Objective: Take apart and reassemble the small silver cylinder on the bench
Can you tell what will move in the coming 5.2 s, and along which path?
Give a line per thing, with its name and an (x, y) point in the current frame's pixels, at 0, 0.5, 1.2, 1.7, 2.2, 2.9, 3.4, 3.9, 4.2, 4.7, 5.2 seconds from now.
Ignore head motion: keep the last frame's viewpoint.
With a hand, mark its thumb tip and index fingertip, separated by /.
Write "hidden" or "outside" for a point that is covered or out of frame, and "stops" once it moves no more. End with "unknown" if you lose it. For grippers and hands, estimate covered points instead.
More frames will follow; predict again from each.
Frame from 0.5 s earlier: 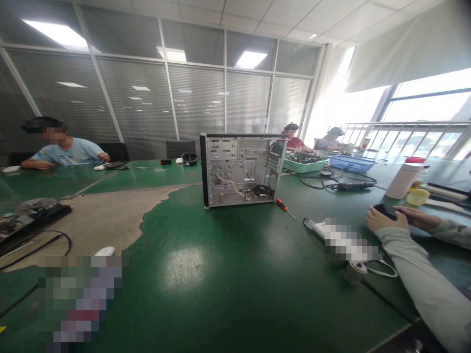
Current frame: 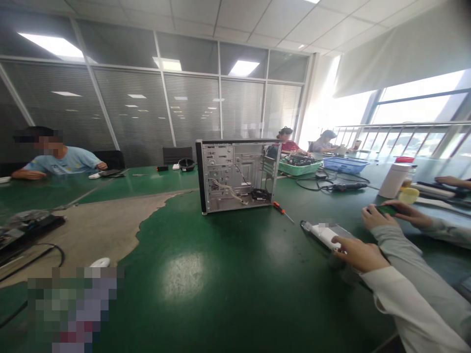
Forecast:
small silver cylinder: (339, 255) (275, 250) (224, 256) (223, 258) (222, 259) (223, 256) (220, 254) (220, 255) (220, 256) (222, 256) (228, 259)
right hand: (336, 252)/(332, 245) (276, 250)/(272, 247) (228, 268)/(224, 243) (229, 269)/(224, 245) (226, 263)/(221, 252) (224, 261)/(224, 247) (228, 254)/(228, 247) (227, 264)/(228, 250) (228, 263)/(228, 252) (231, 252)/(232, 252) (232, 248)/(233, 253)

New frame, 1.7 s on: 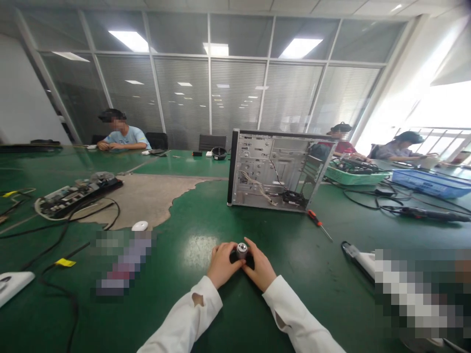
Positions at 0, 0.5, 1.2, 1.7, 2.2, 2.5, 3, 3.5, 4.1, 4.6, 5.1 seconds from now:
small silver cylinder: (241, 252) (240, 253) (241, 251) (239, 247) (238, 248) (239, 250) (241, 251) (247, 256) (254, 252) (250, 255) (250, 255)
left hand: (243, 263)/(241, 250) (243, 266)/(241, 253) (242, 264)/(242, 252) (234, 250)/(233, 242) (232, 250)/(231, 244) (234, 251)/(229, 241) (240, 258)/(234, 240) (246, 267)/(248, 245) (242, 253)/(242, 245) (241, 252)/(244, 247) (242, 253)/(245, 248)
right hand: (246, 265)/(245, 240) (244, 259)/(241, 247) (242, 256)/(244, 242) (248, 251)/(248, 243) (245, 260)/(247, 247) (246, 259)/(248, 249) (251, 250)/(251, 250) (253, 246)/(252, 251) (258, 245)/(251, 247) (256, 248)/(253, 244) unknown

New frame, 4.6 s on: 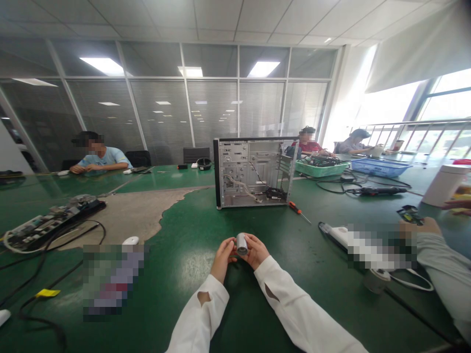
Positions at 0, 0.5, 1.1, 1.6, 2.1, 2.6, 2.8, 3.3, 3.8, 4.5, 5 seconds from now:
small silver cylinder: (241, 244) (241, 244) (240, 244) (235, 245) (232, 244) (230, 246) (231, 246) (232, 250) (227, 245) stops
left hand: (233, 242)/(235, 239) (233, 242)/(236, 240) (237, 247)/(236, 241) (235, 254)/(235, 243) (234, 252)/(232, 240) (232, 255)/(230, 242) (233, 254)/(231, 243) (236, 257)/(236, 245) (230, 253)/(227, 242) (223, 256)/(225, 244) (222, 256)/(225, 245)

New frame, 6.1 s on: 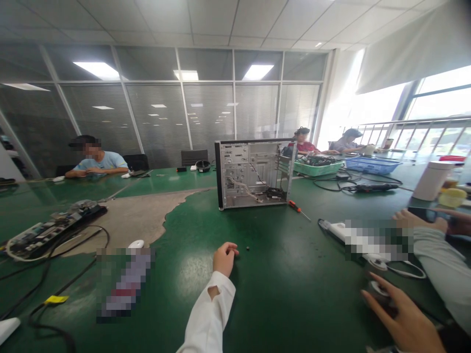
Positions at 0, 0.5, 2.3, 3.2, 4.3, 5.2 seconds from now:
small silver cylinder: (375, 269) (375, 269) (375, 269) (375, 269) (370, 267) (244, 251)
small silver cylinder: (378, 294) (384, 286) stops
right hand: (366, 296)/(371, 272) (356, 290)/(353, 268) unknown

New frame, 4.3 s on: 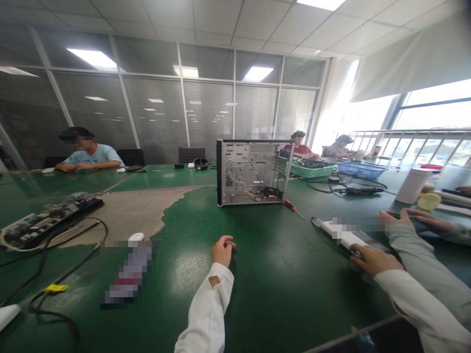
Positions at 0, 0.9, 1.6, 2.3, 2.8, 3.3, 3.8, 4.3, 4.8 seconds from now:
small silver cylinder: (356, 260) (243, 244) (242, 241) (242, 242) (241, 243) (243, 240) stops
left hand: (228, 245)/(233, 239) (230, 248)/(234, 239) (239, 254)/(239, 243) (242, 254)/(239, 244) (242, 253)/(239, 245) (244, 250)/(241, 242) unknown
right hand: (353, 255)/(351, 251) (241, 244)/(239, 235) (246, 250)/(242, 233) (246, 249)/(241, 235) (244, 249)/(240, 236) (246, 245)/(245, 232) (248, 245)/(248, 233) stops

